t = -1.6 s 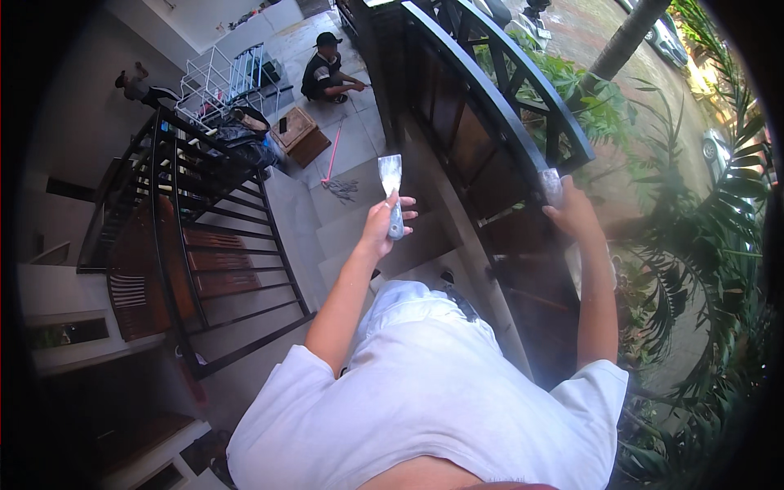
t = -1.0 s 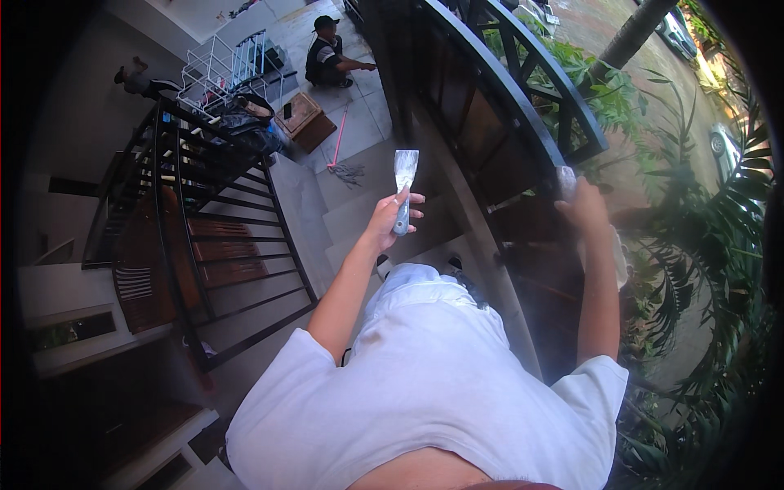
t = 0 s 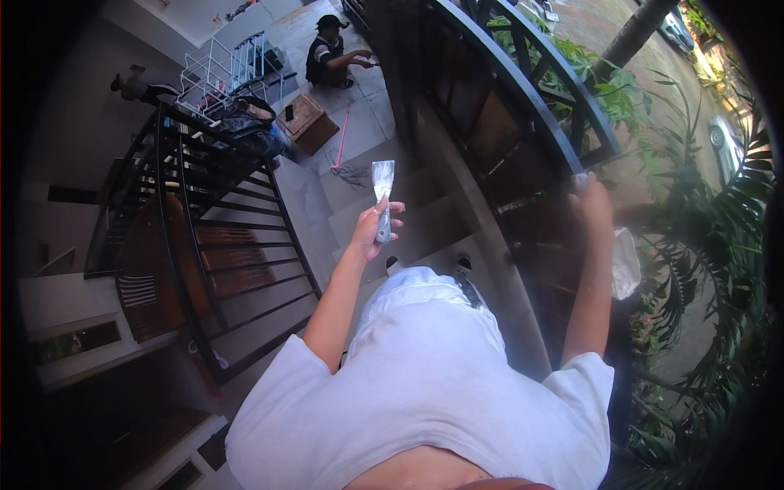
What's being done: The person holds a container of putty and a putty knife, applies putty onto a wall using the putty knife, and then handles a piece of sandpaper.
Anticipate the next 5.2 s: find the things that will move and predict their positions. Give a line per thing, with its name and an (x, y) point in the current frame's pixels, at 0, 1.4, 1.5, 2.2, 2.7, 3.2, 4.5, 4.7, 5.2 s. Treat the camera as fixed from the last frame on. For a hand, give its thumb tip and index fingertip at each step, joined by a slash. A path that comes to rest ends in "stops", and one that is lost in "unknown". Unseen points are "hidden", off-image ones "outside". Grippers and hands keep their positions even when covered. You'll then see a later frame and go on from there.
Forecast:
putty knife with blue-grey handle: (382, 201) (372, 207) (375, 206) (386, 214) (426, 242) (413, 222) (417, 222) hidden hidden
left hand: (384, 199)/(399, 206) (368, 203)/(385, 215) (373, 204)/(391, 215) (378, 214)/(389, 224) (343, 250)/(352, 255) (339, 248)/(347, 250) (337, 255)/(345, 258) (331, 257)/(339, 259) (338, 244)/(348, 246)
right hand: (573, 198)/(588, 179) (385, 228)/(382, 237) (380, 233)/(379, 239) (397, 239)/(399, 245) (427, 250)/(428, 256) (414, 233)/(413, 238) (413, 224)/(414, 227) (386, 169)/(384, 173) (445, 270)/(446, 273)

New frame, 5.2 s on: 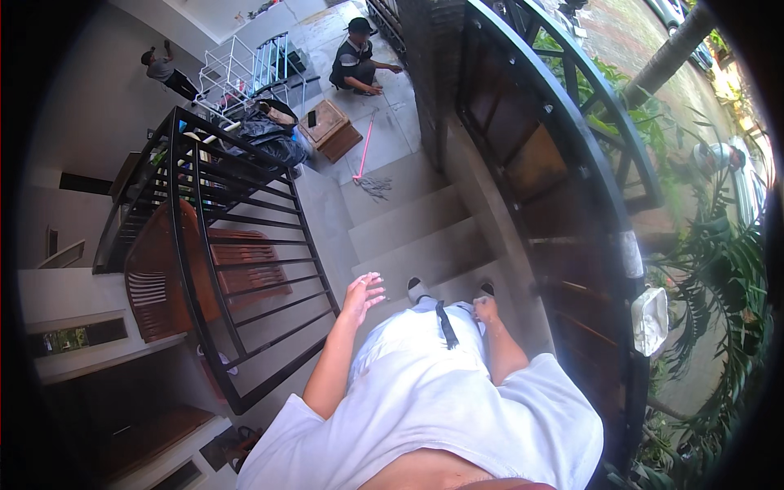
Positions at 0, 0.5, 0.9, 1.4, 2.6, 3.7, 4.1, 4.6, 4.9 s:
flat rectangular putty-smeared scraper: (630, 254) (630, 254) (630, 254) (630, 254) (572, 283) (522, 278) (524, 291) (525, 314) (520, 311)
left hand: (368, 274)/(377, 276) (393, 263)/(400, 264) (453, 268)/(457, 274) (587, 268)/(580, 275) (570, 285)/(574, 271) (517, 280)/(512, 280) (524, 272)/(536, 282) (528, 299)/(537, 305) (525, 298)/(532, 307)
right hand: (471, 299)/(472, 303) (501, 324)/(499, 326) (534, 338)/(531, 339) (656, 364)/(662, 363) (579, 325)/(567, 314) (522, 289)/(519, 293) (533, 304)/(524, 305) (533, 324)/(527, 331) (527, 321)/(520, 330)

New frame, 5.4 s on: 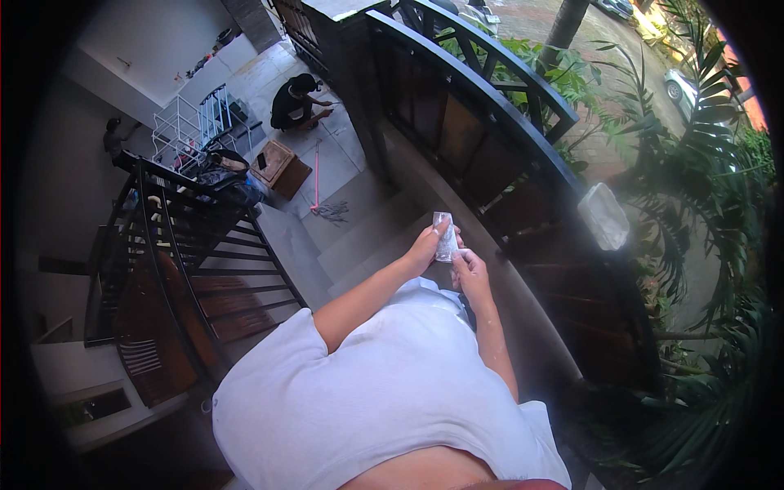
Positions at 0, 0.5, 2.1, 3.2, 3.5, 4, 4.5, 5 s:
flat rectangular putty-smeared scraper: (445, 236) (420, 231) (442, 225) (437, 226) (436, 228) (434, 236) (441, 234) (499, 233)
left hand: (444, 218)/(455, 231) (422, 212)/(434, 225) (448, 208)/(459, 221) (443, 209)/(455, 220) (443, 211)/(454, 223) (439, 219)/(450, 231) (445, 218)/(456, 228) (498, 210)/(514, 223)

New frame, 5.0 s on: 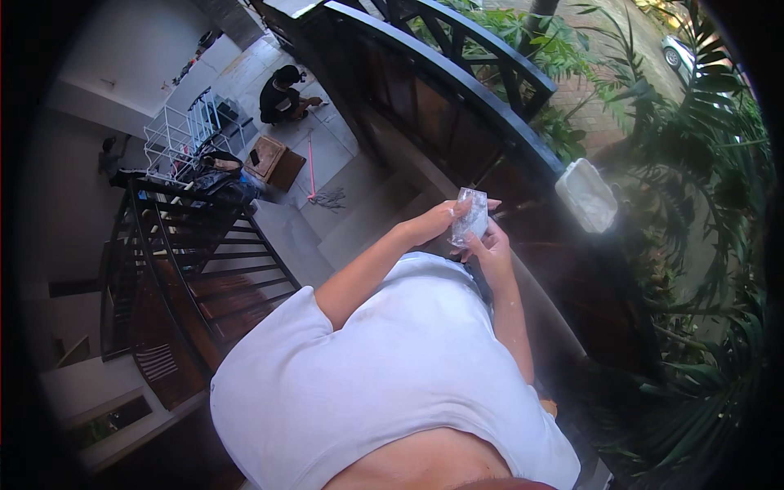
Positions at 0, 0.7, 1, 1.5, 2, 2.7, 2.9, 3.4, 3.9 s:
flat rectangular putty-smeared scraper: (470, 218) (638, 225) (639, 218) (617, 194) (533, 194) (516, 225) (514, 227) (507, 232) (456, 234)
white plastic putty container: (587, 196) (587, 196) (582, 192) (559, 181) (477, 211) (489, 229) (488, 229) (479, 228) (412, 228)
left hand: (466, 195)/(489, 205) (538, 165)/(543, 160) (547, 165)/(549, 162) (491, 157)/(519, 140) (417, 189)/(465, 171) (454, 195)/(495, 194) (454, 193)/(495, 197) (451, 191)/(491, 199) (397, 195)/(438, 203)
right hand: (465, 233)/(462, 222) (630, 228)/(625, 217) (630, 221)/(622, 202) (612, 206)/(586, 175) (541, 202)/(527, 186) (516, 225)/(514, 220) (513, 226)/(513, 222) (509, 233)/(505, 230) (458, 235)/(455, 235)

